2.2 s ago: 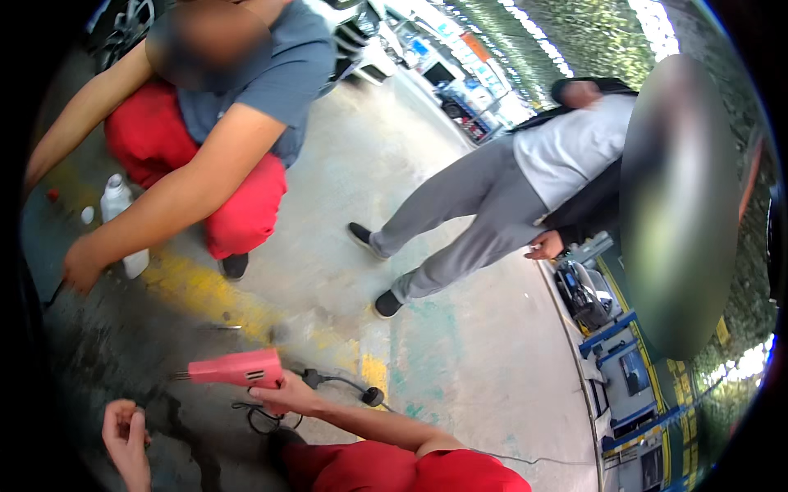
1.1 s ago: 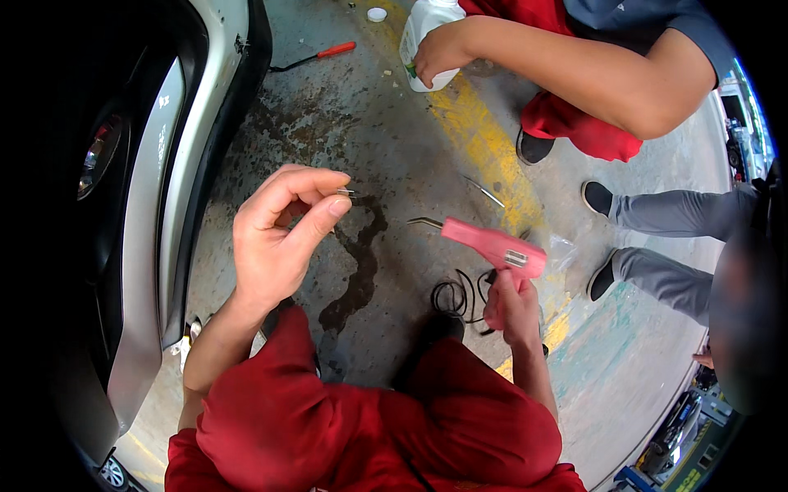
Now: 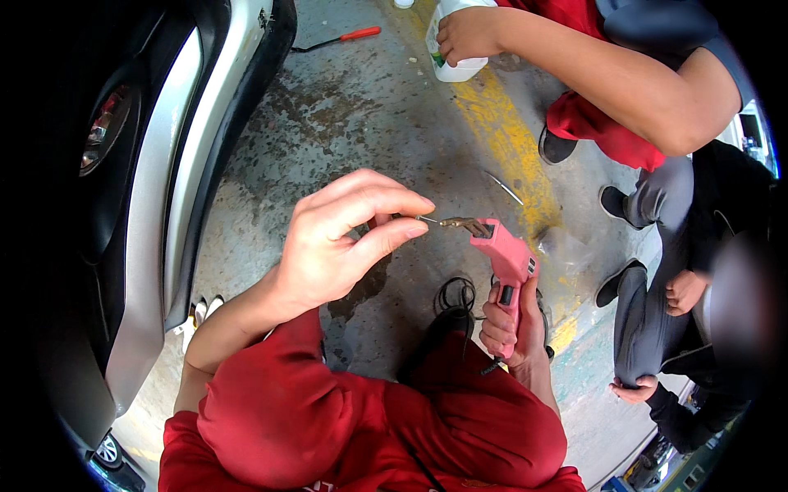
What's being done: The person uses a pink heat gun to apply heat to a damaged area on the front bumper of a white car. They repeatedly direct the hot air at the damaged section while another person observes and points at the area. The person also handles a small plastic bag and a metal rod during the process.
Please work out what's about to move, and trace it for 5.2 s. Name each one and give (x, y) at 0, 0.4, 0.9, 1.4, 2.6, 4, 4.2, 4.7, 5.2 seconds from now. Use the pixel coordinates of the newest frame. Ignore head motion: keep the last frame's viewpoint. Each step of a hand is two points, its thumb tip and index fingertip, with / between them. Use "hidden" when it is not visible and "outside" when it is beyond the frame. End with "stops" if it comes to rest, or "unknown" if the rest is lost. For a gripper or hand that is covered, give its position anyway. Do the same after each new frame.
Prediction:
pink plastic welding gun: (507, 256) (509, 257) (524, 269) (524, 272) (509, 272) (525, 273) stops
small metal welding staple: (425, 219) (426, 226) (433, 254) (435, 261) (416, 252) (431, 244) (428, 242) (425, 244) (427, 250)
left hand: (411, 232)/(419, 207) (410, 238)/(416, 214) (413, 272)/(420, 260) (414, 272)/(420, 253) (404, 262)/(416, 239) (419, 259)/(415, 244) (418, 260)/(414, 245) (418, 262)/(409, 250) (414, 268)/(413, 253)
right hand: (537, 277)/(497, 296) (539, 279)/(497, 297) (545, 305)/(497, 297) (542, 309)/(497, 300) (526, 306)/(485, 302) (537, 311)/(496, 296) stops

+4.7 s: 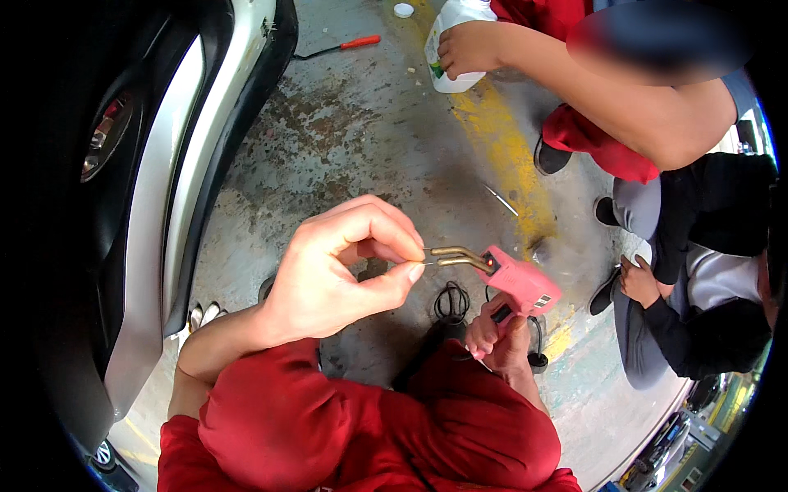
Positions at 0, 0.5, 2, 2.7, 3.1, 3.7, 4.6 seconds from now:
pink plastic welding gun: (521, 283) (521, 283) (531, 289) (521, 291) (506, 253) (484, 213) (392, 143)
small metal welding staple: (426, 257) (427, 262) (431, 270) (427, 288) (428, 198) (353, 174) (292, 52)
left hand: (418, 274)/(410, 263) (415, 280)/(414, 266) (414, 287)/(414, 266) (411, 294)/(406, 272) (384, 245)/(380, 217) (226, 352)/(264, 377) (348, 94)/(370, 98)
right hand: (531, 320)/(491, 304) (531, 321)/(491, 305) (537, 326)/(492, 305) (527, 326)/(489, 314) (520, 285)/(485, 284) (481, 247)/(472, 257) (378, 170)/(358, 176)

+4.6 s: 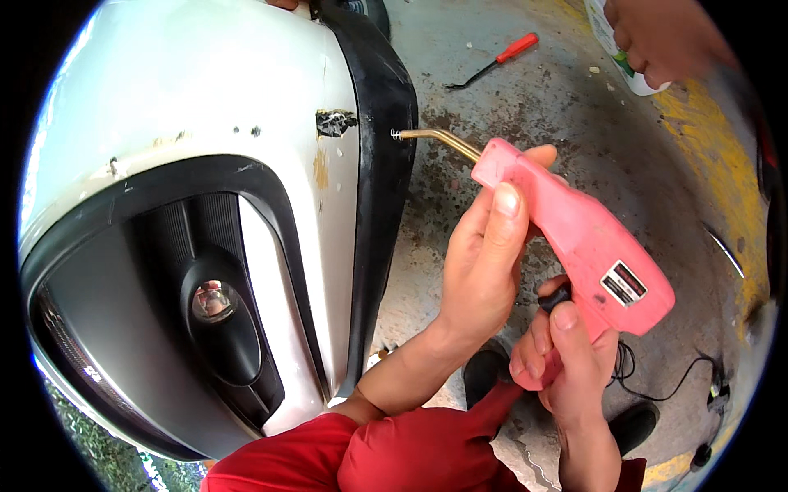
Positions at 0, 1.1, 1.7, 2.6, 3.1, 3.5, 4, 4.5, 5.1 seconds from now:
pink plastic welding gun: (585, 246) (540, 185) (539, 181) (541, 181) (540, 179) (541, 178) (541, 147) (528, 119) (523, 111)
small metal welding staple: (395, 134) (355, 119) (356, 118) (357, 117) (357, 117) (358, 117) (366, 110) (353, 118) (349, 118)
left hand: (497, 186)/(546, 162) (437, 135)/(489, 115) (435, 138)/(488, 114) (435, 138)/(487, 115) (432, 138)/(486, 114) (434, 134)/(487, 113) (479, 143)/(489, 97) (467, 135)/(464, 82) (462, 129)/(453, 77)
right hand: (561, 301)/(543, 286) (522, 237)/(510, 232) (514, 242)/(509, 229) (516, 240)/(510, 229) (515, 240)/(510, 226) (517, 236)/(512, 226) (530, 199)/(537, 166) (520, 146)/(521, 123) (517, 136)/(516, 113)

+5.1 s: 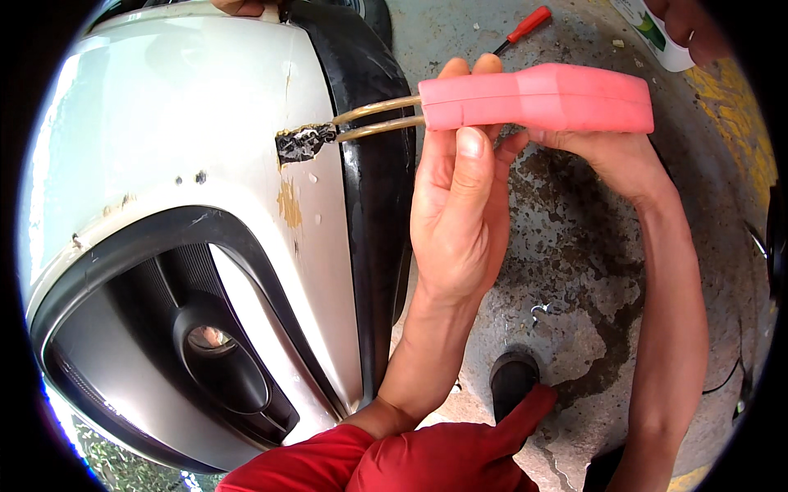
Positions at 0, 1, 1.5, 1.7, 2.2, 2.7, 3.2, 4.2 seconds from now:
pink plastic welding gun: (542, 98) (535, 78) (532, 76) (532, 74) (610, 158) (678, 296) (655, 454) (653, 386)
small metal welding staple: (332, 129) (332, 130) (332, 132) (332, 132) (392, 169) (461, 273) (447, 356) (465, 309)
right hand: (538, 129)/(535, 100) (538, 114)/(534, 88) (535, 112)/(530, 86) (537, 110)/(533, 90) (592, 172)/(593, 141) (657, 314)/(658, 266) (624, 462)/(646, 413) (625, 427)/(644, 375)

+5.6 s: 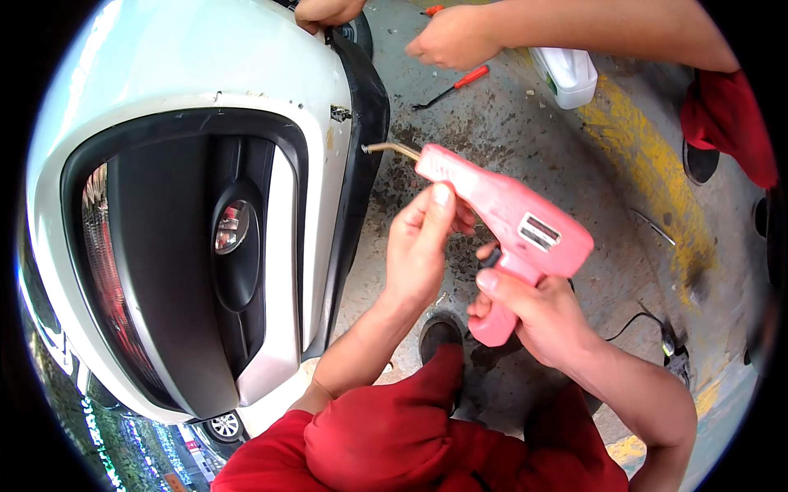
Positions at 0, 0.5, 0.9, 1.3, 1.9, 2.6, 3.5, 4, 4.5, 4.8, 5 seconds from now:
pink plastic welding gun: (515, 221) (475, 167) (486, 178) (506, 199) (504, 200) (502, 205) (500, 206) (532, 204) (568, 200) stops
small metal welding staple: (366, 149) (338, 111) (346, 119) (374, 135) (372, 138) (370, 144) (368, 146) (386, 168) (417, 163) stops
left hand: (440, 187)/(469, 202) (395, 136)/(435, 153) (400, 147)/(442, 155) (433, 168)/(465, 180) (429, 171)/(462, 182) (430, 177)/(462, 188) (425, 179)/(459, 189) (476, 210)/(501, 187) (428, 212)/(404, 160) (428, 217)/(406, 163) (428, 192)/(392, 139)
right hand: (484, 277)/(484, 256) (443, 223)/(440, 214) (458, 231)/(453, 224) (481, 245)/(475, 240) (479, 247)/(473, 245) (476, 253)/(471, 243) (472, 253)/(469, 242) (523, 220)/(518, 195) (559, 217)/(552, 191) stops

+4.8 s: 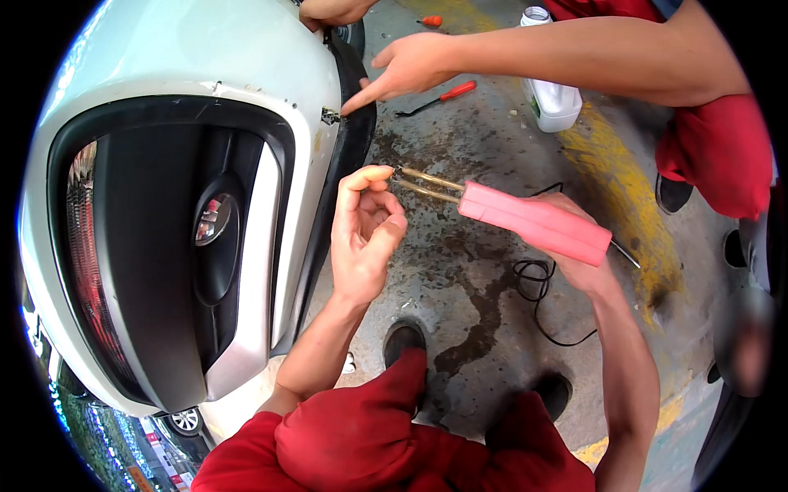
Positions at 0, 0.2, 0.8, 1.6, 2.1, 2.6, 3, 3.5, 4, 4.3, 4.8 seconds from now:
pink plastic welding gun: (536, 221) (537, 221) (529, 198) (530, 163) (564, 203) (554, 167) (508, 181) (464, 154) (466, 157) (480, 170) (479, 165)
small metal welding staple: (396, 173) (398, 175) (393, 159) (395, 166) (406, 197) (410, 161) (377, 139) (334, 110) (336, 110) (347, 123) (352, 127)
left hand: (400, 223)/(385, 170) (403, 199)/(373, 146) (479, 355)/(486, 332) outside/(511, 490) (557, 347)/(567, 338) (439, 242)/(444, 232) (384, 181)/(353, 152) (408, 145)/(418, 176) (413, 144)/(423, 178) (422, 145)/(434, 183) (420, 142)/(440, 180)
right hand: (530, 236)/(525, 213) (529, 234)/(525, 208) (522, 224)/(525, 190) (529, 197)/(524, 156) (564, 220)/(559, 187) (552, 201)/(546, 160) (493, 227)/(494, 213) (441, 207)/(436, 201) (447, 208)/(442, 203) (462, 216)/(459, 200) (472, 210)/(469, 188)

